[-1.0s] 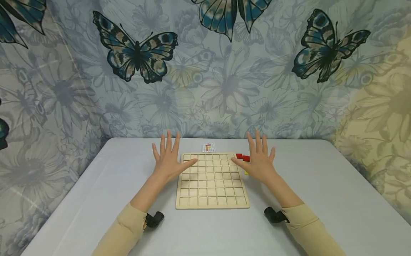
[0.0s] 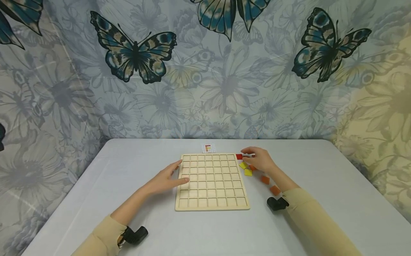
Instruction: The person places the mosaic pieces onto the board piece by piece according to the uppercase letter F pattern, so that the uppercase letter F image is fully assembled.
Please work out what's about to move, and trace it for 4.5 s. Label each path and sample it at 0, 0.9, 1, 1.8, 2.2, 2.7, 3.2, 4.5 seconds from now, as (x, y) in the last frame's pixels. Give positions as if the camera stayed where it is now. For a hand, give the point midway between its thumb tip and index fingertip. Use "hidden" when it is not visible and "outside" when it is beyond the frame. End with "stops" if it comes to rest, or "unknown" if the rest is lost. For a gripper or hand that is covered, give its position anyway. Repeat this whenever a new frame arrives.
red square tile: (240, 156) (240, 157) (240, 157) (241, 156) (240, 152) (231, 150) (218, 154) (201, 163)
left hand: (190, 169) (193, 186) stops
right hand: (248, 155) (245, 156) (245, 157) (248, 156) (247, 152) (238, 149) (226, 154) (207, 165)

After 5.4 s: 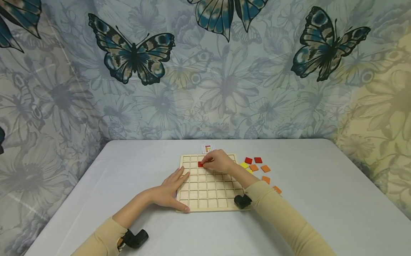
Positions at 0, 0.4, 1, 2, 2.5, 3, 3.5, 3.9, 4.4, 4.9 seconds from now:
red square tile: (249, 161) (249, 161) (249, 161) (249, 161) (248, 160) (248, 160) (244, 156) (235, 156) (222, 157) (213, 162)
right hand: (208, 166) (214, 157) (234, 152) (253, 158) (253, 160) (253, 160) (249, 156) (240, 156) (228, 157) (218, 162)

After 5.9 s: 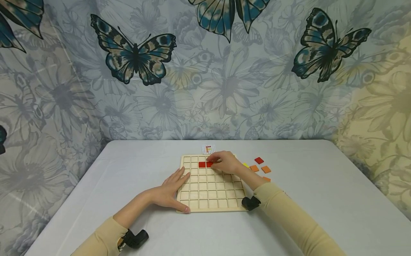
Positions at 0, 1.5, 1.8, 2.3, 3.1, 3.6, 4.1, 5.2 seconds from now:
red square tile: (259, 160) hidden hidden (258, 160) (256, 159) (247, 158) (234, 158) (219, 164)
right hand: (215, 163) (253, 156) (259, 157) (262, 160) (261, 159) (252, 158) (239, 158) (224, 164)

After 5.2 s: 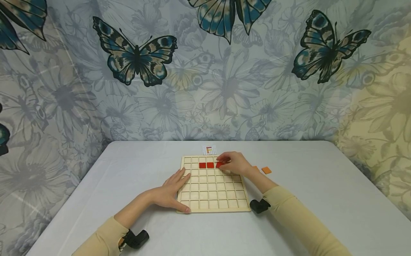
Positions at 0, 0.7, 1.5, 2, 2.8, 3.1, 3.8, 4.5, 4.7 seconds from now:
orange square tile: (256, 167) (256, 167) (256, 167) (256, 167) (255, 170) (256, 170) (248, 169) (228, 173) (222, 174)
right hand: (224, 165) (224, 163) (243, 162) (256, 165) (260, 170) (261, 169) (253, 168) (233, 173) (228, 174)

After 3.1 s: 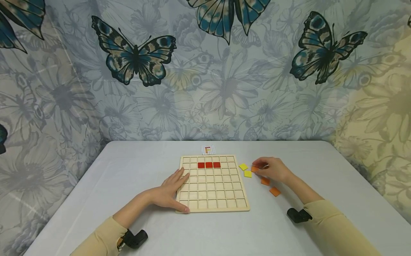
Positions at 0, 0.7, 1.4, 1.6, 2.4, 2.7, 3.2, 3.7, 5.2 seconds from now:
orange square tile: (254, 169) (246, 168) (227, 173) (221, 174) (207, 174) (204, 173) stops
right hand: (260, 169) (251, 168) (232, 172) (226, 174) (212, 175) (209, 174) (207, 174) (209, 173) (250, 174)

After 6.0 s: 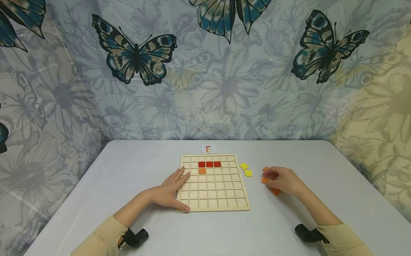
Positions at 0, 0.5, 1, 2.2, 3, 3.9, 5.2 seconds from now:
orange square tile: (266, 181) (265, 180) (255, 180) (225, 178) (208, 180) (202, 178) (202, 178)
right hand: (270, 181) (269, 180) (260, 178) (229, 179) (212, 182) (209, 179) (253, 168)

